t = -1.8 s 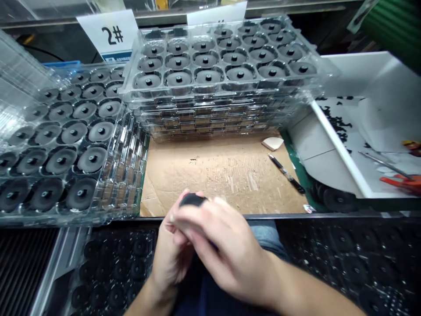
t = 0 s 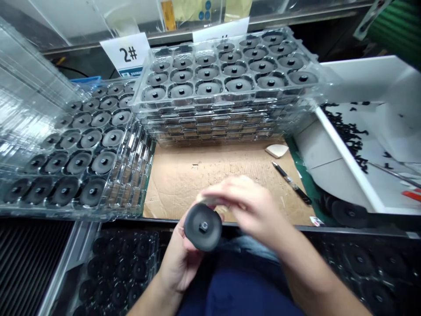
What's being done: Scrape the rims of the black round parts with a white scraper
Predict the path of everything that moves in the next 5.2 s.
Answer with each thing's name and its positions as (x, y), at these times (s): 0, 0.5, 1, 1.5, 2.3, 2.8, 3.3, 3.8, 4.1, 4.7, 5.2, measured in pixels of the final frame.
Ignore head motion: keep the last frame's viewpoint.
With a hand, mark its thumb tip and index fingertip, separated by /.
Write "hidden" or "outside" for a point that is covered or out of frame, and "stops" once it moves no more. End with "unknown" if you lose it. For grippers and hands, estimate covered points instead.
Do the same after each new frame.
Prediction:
white wedge-shaped scraper: (205, 198) (214, 202) (171, 235) (218, 204) (233, 208) (235, 213) (218, 216) (223, 220) (225, 214) (209, 206) (189, 197)
black round part: hidden (193, 216) (183, 224) (182, 223) (209, 222) (210, 207) (210, 214) (217, 240) (206, 231) (208, 239) (188, 216)
right hand: (218, 205)/(201, 207) (217, 205)/(207, 191) (188, 234)/(171, 227) (222, 205)/(213, 198) (237, 215)/(216, 207) (239, 207)/(231, 205) (216, 215)/(202, 210) (236, 225)/(212, 226) (231, 210)/(220, 204) (215, 221)/(198, 219) (201, 199)/(188, 196)

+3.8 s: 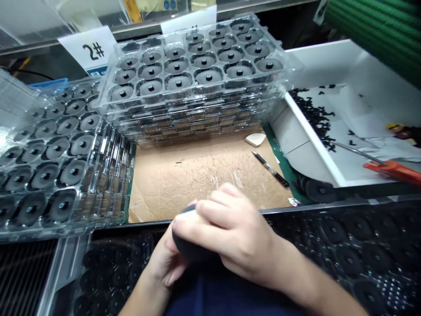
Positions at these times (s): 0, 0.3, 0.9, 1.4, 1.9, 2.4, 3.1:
white wedge-shaped scraper: (189, 217) (207, 208) (186, 203) (160, 197) (156, 193) (196, 203) (209, 185)
black round part: (193, 236) (182, 229) (186, 237) (164, 217) (152, 211) (144, 216) (184, 225)
left hand: (181, 234)/(196, 203) (163, 236)/(183, 206) (177, 227)/(197, 217) (151, 230)/(166, 204) (136, 219)/(151, 196) (127, 230)/(147, 196) (192, 241)/(145, 202)
right hand: (203, 219)/(184, 224) (213, 203)/(203, 199) (185, 219)/(171, 219) (174, 197)/(162, 196) (166, 196)/(157, 187) (203, 200)/(197, 194) (218, 201)/(217, 190)

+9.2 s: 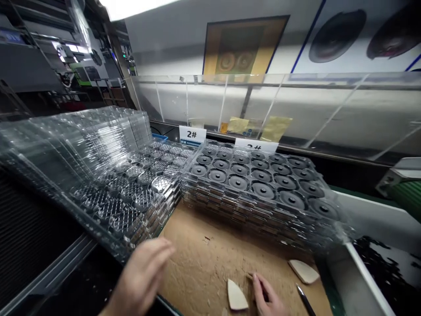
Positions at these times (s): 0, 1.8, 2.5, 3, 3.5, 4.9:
white wedge-shaped scraper: (236, 296) (236, 296) (172, 278) (202, 307) hidden (233, 309)
black round part: hidden outside (182, 275) (184, 300) outside hidden
left hand: (163, 265)/(175, 250) outside/(220, 297) (178, 280)/(185, 265) (166, 302)/(190, 273) (190, 313)/(206, 284) unknown
right hand: (252, 273)/(249, 273) outside/(255, 309) (181, 279)/(174, 266) (202, 303)/(192, 289) (208, 298)/(189, 296) outside/(231, 308)

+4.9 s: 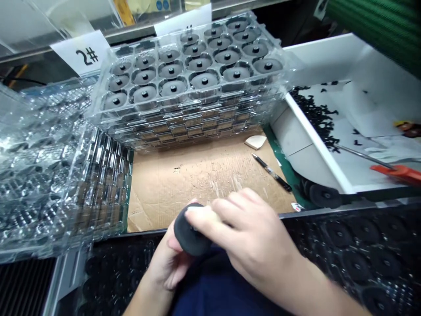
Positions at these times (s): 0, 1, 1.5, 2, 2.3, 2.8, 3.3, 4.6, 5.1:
white wedge-shaped scraper: (199, 213) (189, 244) (184, 261) (229, 235) (200, 263) (186, 238) (174, 217) hidden hidden
black round part: hidden (170, 249) (168, 240) (194, 235) (192, 235) (209, 251) (180, 255) (156, 241) hidden
right hand: (215, 217)/(195, 216) (171, 239)/(157, 229) (194, 261)/(177, 252) (229, 240)/(213, 217) (200, 251)/(179, 250) (229, 241)/(206, 224) (190, 220)/(171, 220) unknown

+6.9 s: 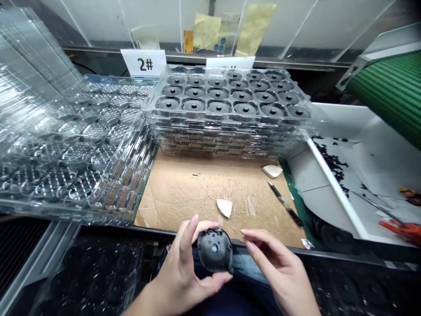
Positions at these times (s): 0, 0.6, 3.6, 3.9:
black round part: (214, 250) (222, 304) hidden hidden
black round part: hidden hidden (302, 132) (209, 228)
left hand: (221, 273)/(194, 218) outside/(214, 227) (169, 204)/(172, 201) (201, 231)/(211, 209)
right hand: (244, 244)/(238, 235) outside/(229, 304) (296, 143)/(313, 100) (202, 250)/(220, 203)

